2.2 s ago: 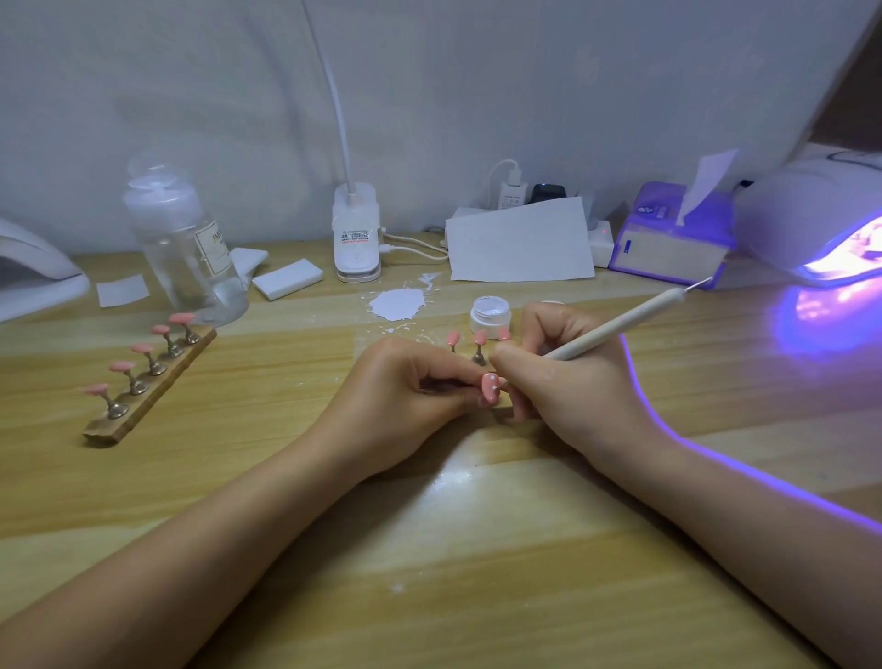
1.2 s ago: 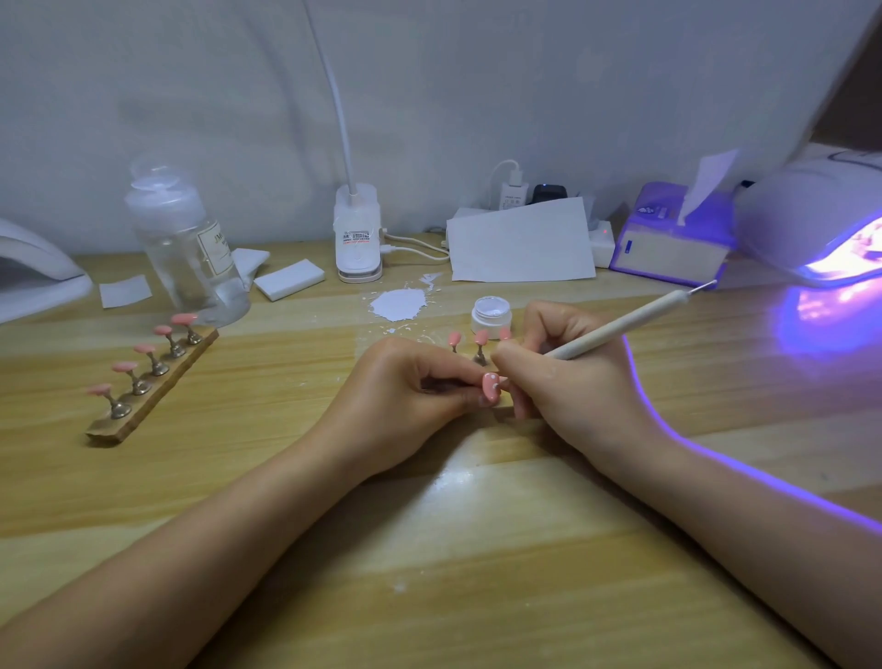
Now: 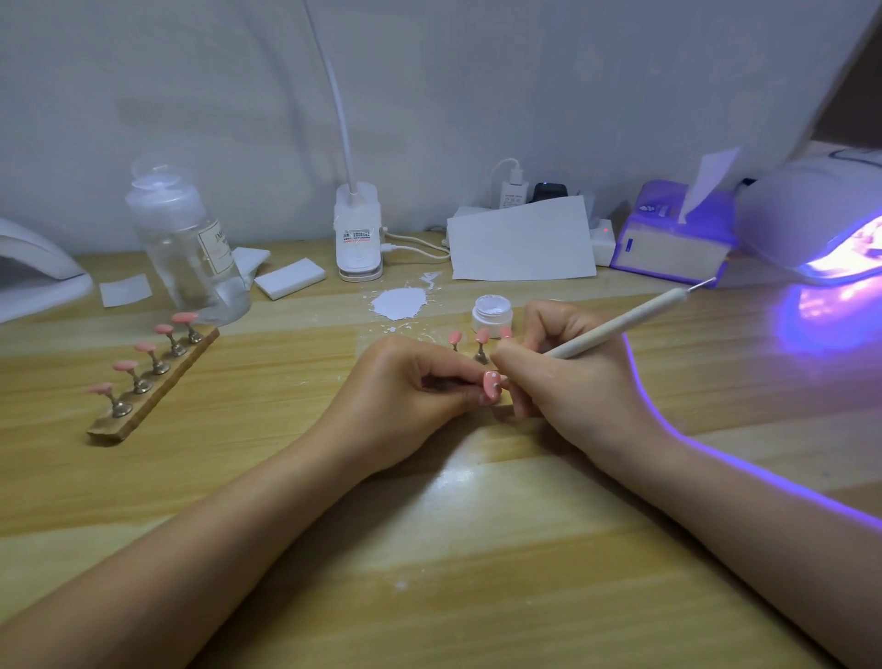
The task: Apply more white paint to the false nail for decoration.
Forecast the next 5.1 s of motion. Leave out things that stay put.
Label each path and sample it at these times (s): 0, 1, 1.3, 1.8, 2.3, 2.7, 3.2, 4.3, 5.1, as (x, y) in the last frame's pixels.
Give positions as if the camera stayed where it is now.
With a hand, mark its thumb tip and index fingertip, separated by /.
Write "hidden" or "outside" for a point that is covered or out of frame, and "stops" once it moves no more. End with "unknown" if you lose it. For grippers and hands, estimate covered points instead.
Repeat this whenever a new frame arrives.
white dotting pen: (608, 328) (615, 328) (607, 324) (604, 328) (619, 328) (602, 185) (514, 249) (616, 339) (610, 339)
left hand: (493, 391)/(505, 383) (496, 389)/(508, 375) (500, 389)/(514, 363) (495, 392)/(506, 377) (496, 391)/(506, 373) (498, 390)/(503, 376) (496, 387)/(503, 373) (494, 389)/(513, 367) (494, 388)/(510, 366)
right hand: (486, 343)/(533, 368) (492, 341)/(542, 368) (480, 335)/(542, 368) (488, 342)/(535, 376) (492, 325)/(548, 367) (503, 171)/(525, 237) (481, 271)/(505, 278) (494, 365)/(544, 382) (488, 368)/(537, 383)

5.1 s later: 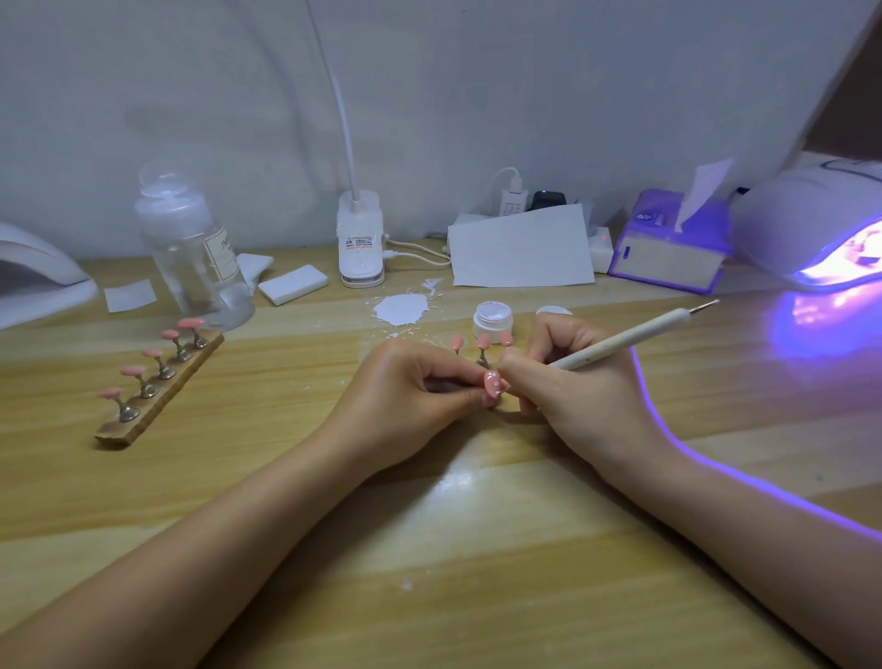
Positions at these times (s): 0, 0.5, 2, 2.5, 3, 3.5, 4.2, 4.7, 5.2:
white dotting pen: (609, 345) (609, 344) (615, 343) (611, 343) (610, 343) (649, 344) stops
pink false nail on metal peg: (492, 385) (492, 385) (492, 385) (492, 386) (493, 386) (490, 363) (430, 350) stops
left hand: (495, 392)/(511, 371) (494, 392)/(510, 372) (497, 394)/(507, 375) (499, 395)/(514, 367) (498, 395)/(511, 368) (497, 369)/(508, 349) (442, 355)/(434, 330) (467, 352)/(469, 329) (456, 342)/(462, 342)
right hand: (490, 373)/(539, 387) (491, 371)/(538, 387) (497, 332)/(545, 374) (494, 340)/(541, 376) (495, 340)/(540, 377) (531, 314)/(569, 354) (533, 305)/(574, 352) stops

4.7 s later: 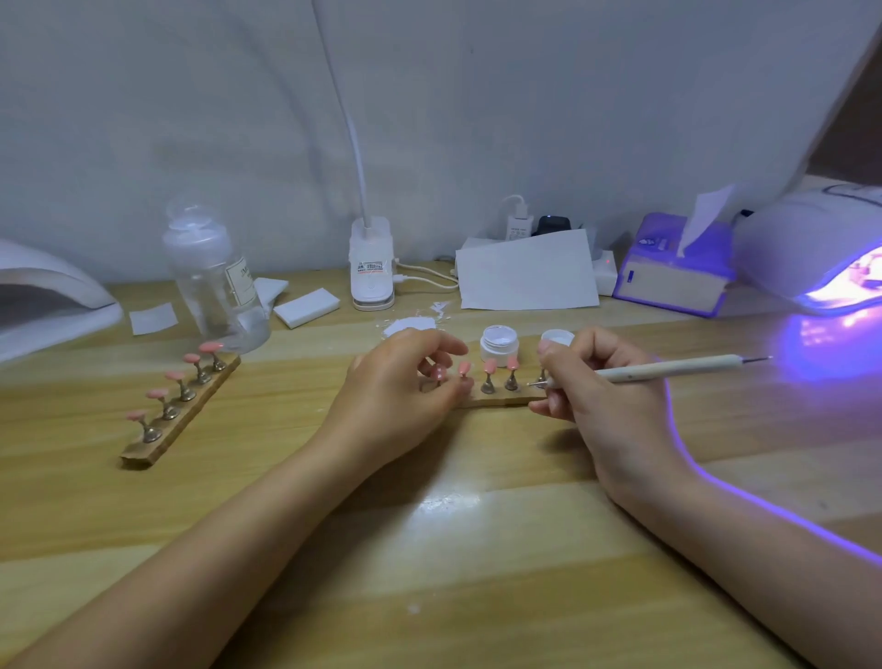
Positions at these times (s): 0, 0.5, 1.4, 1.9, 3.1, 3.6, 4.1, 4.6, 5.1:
white dotting pen: (646, 371) (648, 371) (575, 265) (525, 283) (626, 368) stops
pink false nail on metal peg: (464, 371) (465, 372) (514, 417) stops
left hand: (473, 376)/(475, 354) (463, 368)/(468, 368) (518, 432)/(530, 429) (517, 426)/(529, 423) (506, 424)/(528, 416) stops
right hand: (535, 337)/(567, 377) (535, 333)/(572, 379) (495, 264)/(534, 294) (487, 302)/(510, 312) (505, 366)/(551, 399) (506, 369)/(552, 401) (501, 365)/(551, 403) (503, 367)/(554, 403) (508, 367)/(556, 397)

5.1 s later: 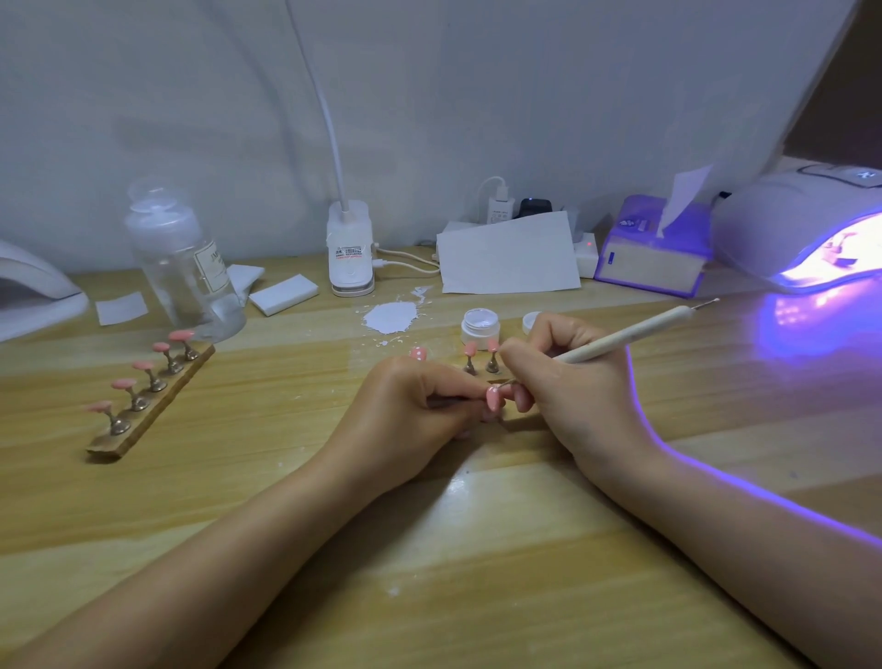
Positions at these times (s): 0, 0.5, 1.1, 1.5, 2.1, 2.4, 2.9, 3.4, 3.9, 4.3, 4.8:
left hand: (490, 402)/(508, 395) (491, 401)/(511, 396) (495, 402)/(520, 382) stops
right hand: (488, 347)/(535, 376) (483, 352)/(534, 383) (487, 353)/(534, 384) (485, 319)/(528, 378) (483, 349)/(538, 366) (490, 363)/(539, 369) stops

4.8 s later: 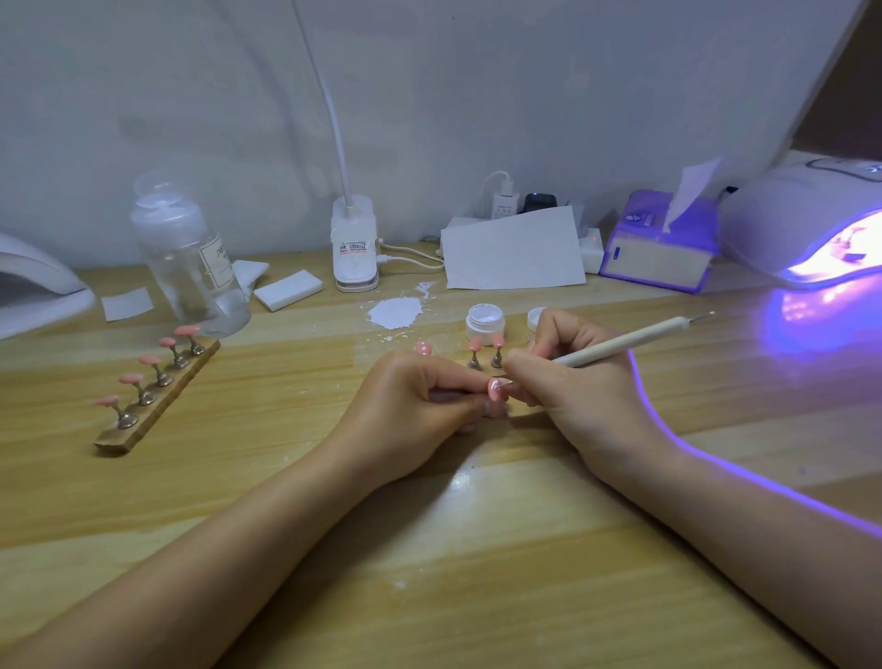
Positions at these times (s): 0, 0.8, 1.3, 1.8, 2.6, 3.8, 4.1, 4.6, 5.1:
white dotting pen: (606, 349) (625, 246) (509, 261) (620, 298) (606, 341) stops
left hand: (501, 403)/(522, 381) (505, 399)/(517, 393) (502, 399)/(517, 390) (506, 400)/(518, 392) (503, 398)/(525, 393) (500, 398)/(513, 399) stops
right hand: (493, 359)/(543, 372) (520, 210)/(553, 260) (462, 274)/(498, 292) (507, 264)/(526, 311) (495, 356)/(541, 372) (492, 353)/(539, 369) (495, 351)/(540, 367) stops

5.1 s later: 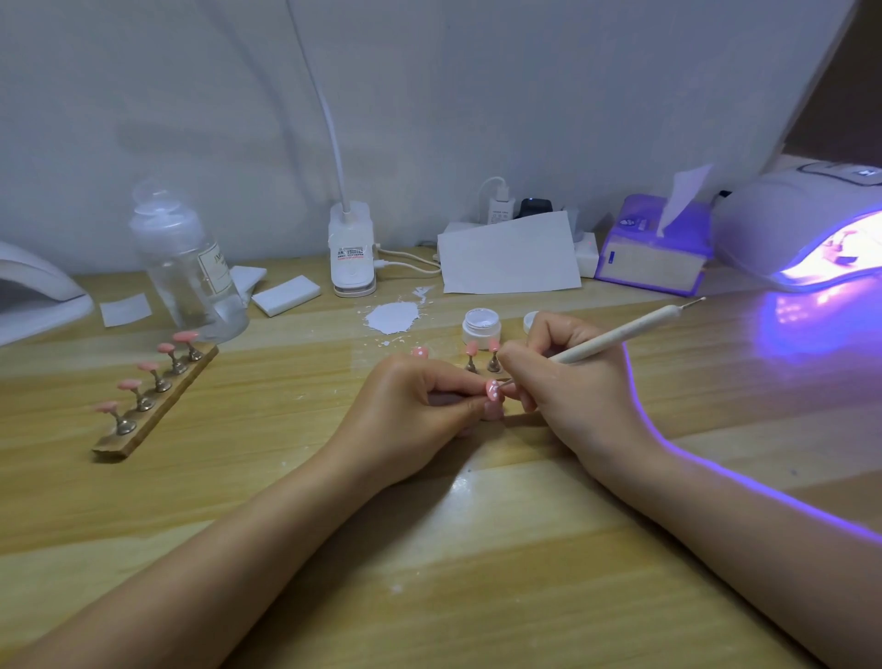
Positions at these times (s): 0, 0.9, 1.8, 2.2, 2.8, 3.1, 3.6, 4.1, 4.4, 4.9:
white dotting pen: (601, 342) (601, 342) (600, 342) (600, 341) (600, 340) (605, 339) (599, 341) (598, 341) (596, 341) (638, 337)
pink false nail on metal peg: (493, 392) (493, 392) (494, 394) (493, 392) (493, 392) (494, 393) (493, 393) (493, 393) (493, 393) (444, 302)
left hand: (500, 404)/(511, 404) (500, 396)/(511, 397) (509, 401)/(527, 391) (507, 403)/(528, 388) (508, 402)/(526, 392) (508, 403)/(523, 389) (503, 403)/(522, 389) (504, 401)/(524, 392) (502, 404)/(523, 389) (453, 303)/(458, 284)
right hand: (490, 348)/(533, 373) (489, 350)/(530, 371) (492, 346)/(533, 368) (493, 347)/(532, 367) (492, 346)/(534, 365) (497, 342)/(541, 364) (489, 350)/(538, 373) (491, 350)/(541, 373) (490, 350)/(539, 373) (534, 306)/(567, 351)

